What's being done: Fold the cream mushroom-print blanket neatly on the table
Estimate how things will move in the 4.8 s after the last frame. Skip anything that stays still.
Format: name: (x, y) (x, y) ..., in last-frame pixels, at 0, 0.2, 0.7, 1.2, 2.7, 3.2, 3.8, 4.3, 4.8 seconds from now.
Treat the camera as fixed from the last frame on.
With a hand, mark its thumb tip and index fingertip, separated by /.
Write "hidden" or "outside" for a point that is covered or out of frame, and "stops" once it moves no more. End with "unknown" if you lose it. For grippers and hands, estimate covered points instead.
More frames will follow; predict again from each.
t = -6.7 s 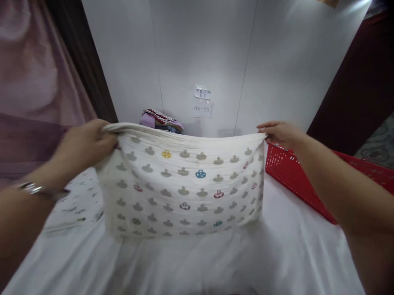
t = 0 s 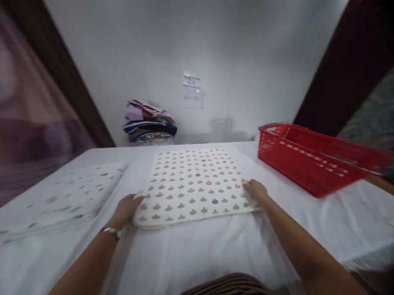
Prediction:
right hand: (245, 183)/(249, 186) (247, 184)/(250, 188) (247, 189)/(250, 187) (233, 202)/(232, 198) (219, 205)/(215, 208) (226, 209)/(224, 214) (261, 206)/(253, 198) (263, 207)/(253, 203) (251, 161)/(247, 159)

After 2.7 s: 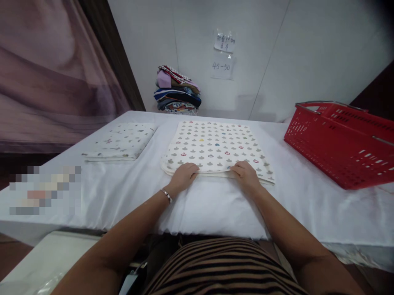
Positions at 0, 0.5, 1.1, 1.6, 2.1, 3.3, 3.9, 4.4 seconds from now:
left hand: (197, 172)/(199, 172) (198, 173)/(199, 175) (201, 174)/(202, 173) (199, 169)/(201, 169) (195, 133)/(197, 132) (220, 168)/(219, 169) (224, 168)/(226, 170) (227, 172)/(227, 175)
right hand: (233, 170)/(229, 172) (239, 175)/(236, 178) (274, 181)/(268, 173) (277, 182)/(267, 177) (277, 136)/(272, 134) (269, 178)/(264, 173) (257, 174)/(254, 175) (262, 177)/(260, 180)

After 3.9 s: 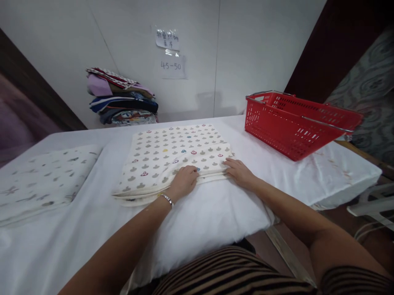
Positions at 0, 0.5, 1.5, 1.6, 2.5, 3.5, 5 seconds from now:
left hand: (195, 178)/(198, 178) (199, 181)/(200, 184) (197, 181)/(199, 186) (196, 180)/(198, 186) (196, 163)/(195, 166) (206, 134)/(204, 131) (234, 153)/(236, 152)
right hand: (228, 173)/(226, 175) (234, 175)/(233, 177) (239, 177)/(233, 177) stops

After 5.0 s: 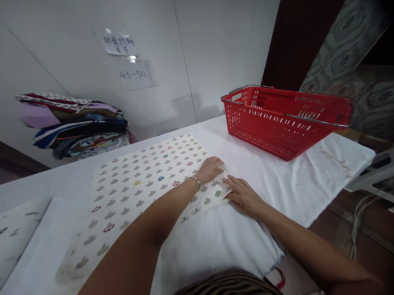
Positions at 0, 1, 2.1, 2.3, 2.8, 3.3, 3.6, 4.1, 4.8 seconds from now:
cream mushroom-print blanket: (151, 184) (149, 195) (149, 192) (150, 194) (157, 190) (160, 192) (158, 193) (151, 194) (154, 191)
left hand: (221, 168)/(224, 166) (217, 204)/(217, 201) (232, 191)/(231, 198) (234, 194)/(232, 198) (220, 206)/(224, 201) (119, 268)/(132, 247) (86, 292)/(106, 269) (136, 232)/(138, 224) (136, 219)/(141, 218)
right hand: (233, 198)/(226, 198) (243, 192)/(234, 189) (241, 195)/(240, 197) (238, 194)/(240, 192) (238, 192)/(238, 187) (240, 190)/(240, 187) (239, 190)/(239, 188) (194, 197)/(191, 197) (183, 193)/(183, 194)

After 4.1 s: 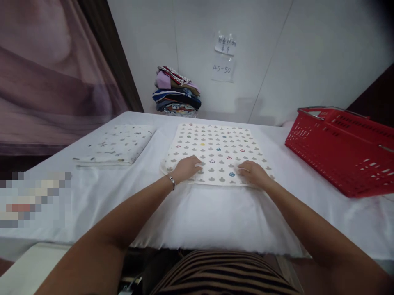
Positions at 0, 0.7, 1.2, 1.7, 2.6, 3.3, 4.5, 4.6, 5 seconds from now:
left hand: (200, 167)/(200, 165) (200, 161)/(201, 163) (204, 177)/(203, 180) (203, 180)/(202, 183) (205, 180)/(205, 181) (203, 180)/(201, 184) (200, 176)/(204, 178) stops
right hand: (242, 170)/(238, 169) (233, 164)/(231, 165) (232, 179)/(229, 182) (233, 180)/(231, 183) (233, 181)/(229, 183) (235, 184)/(230, 185) (233, 181)/(228, 180) stops

